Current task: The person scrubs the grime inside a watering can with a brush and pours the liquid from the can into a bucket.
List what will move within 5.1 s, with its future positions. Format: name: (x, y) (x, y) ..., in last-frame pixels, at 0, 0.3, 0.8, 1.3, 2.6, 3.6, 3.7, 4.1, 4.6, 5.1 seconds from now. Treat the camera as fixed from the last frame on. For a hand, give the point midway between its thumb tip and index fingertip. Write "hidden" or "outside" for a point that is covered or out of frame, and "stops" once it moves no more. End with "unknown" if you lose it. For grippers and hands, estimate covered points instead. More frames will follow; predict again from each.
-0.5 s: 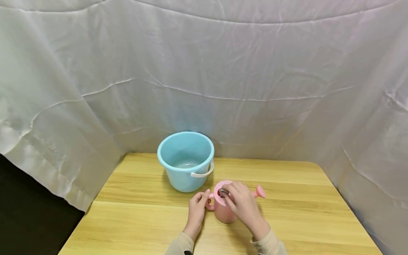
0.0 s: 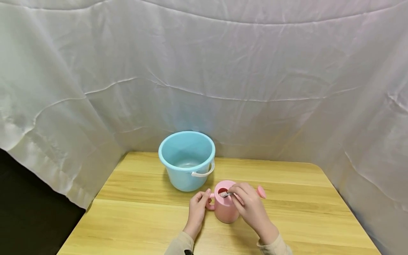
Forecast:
grey-blue scrub brush: (226, 194) (227, 195) (228, 195) (225, 192) (225, 191) (224, 186) (224, 185) (224, 185) (225, 184) (232, 192)
right hand: (231, 194) (232, 194) (234, 192) (231, 191) (230, 190) (227, 176) (228, 175) (228, 174) (229, 173) (239, 192)

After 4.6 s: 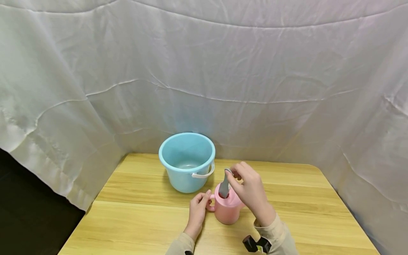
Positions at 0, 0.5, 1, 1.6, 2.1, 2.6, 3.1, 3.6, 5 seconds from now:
grey-blue scrub brush: (225, 185) (232, 192) (239, 199) (244, 200) (244, 200) (242, 202) (244, 200) (252, 195) (285, 187)
right hand: (229, 174) (239, 192) (257, 207) (266, 208) (267, 208) (266, 208) (269, 209) (277, 205) (302, 200)

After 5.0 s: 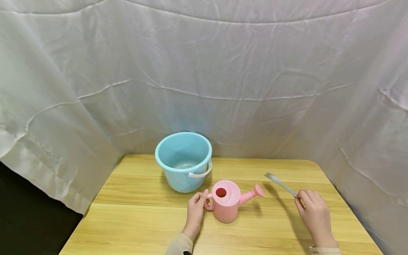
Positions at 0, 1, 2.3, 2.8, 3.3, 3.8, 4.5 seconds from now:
grey-blue scrub brush: (282, 185) (281, 194) (276, 199) stops
right hand: (299, 197) (290, 205) (280, 217) (280, 218) (280, 218) (280, 218) (279, 214)

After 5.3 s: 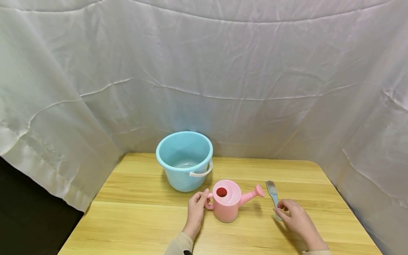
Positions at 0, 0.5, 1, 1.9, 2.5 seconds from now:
pink watering can: (227, 201) (227, 201) (225, 201) (217, 201) (200, 204)
left hand: (210, 194) (210, 195) (210, 194) (200, 193) (183, 194)
right hand: (276, 209) (273, 205) (269, 195) (257, 172) (240, 155)

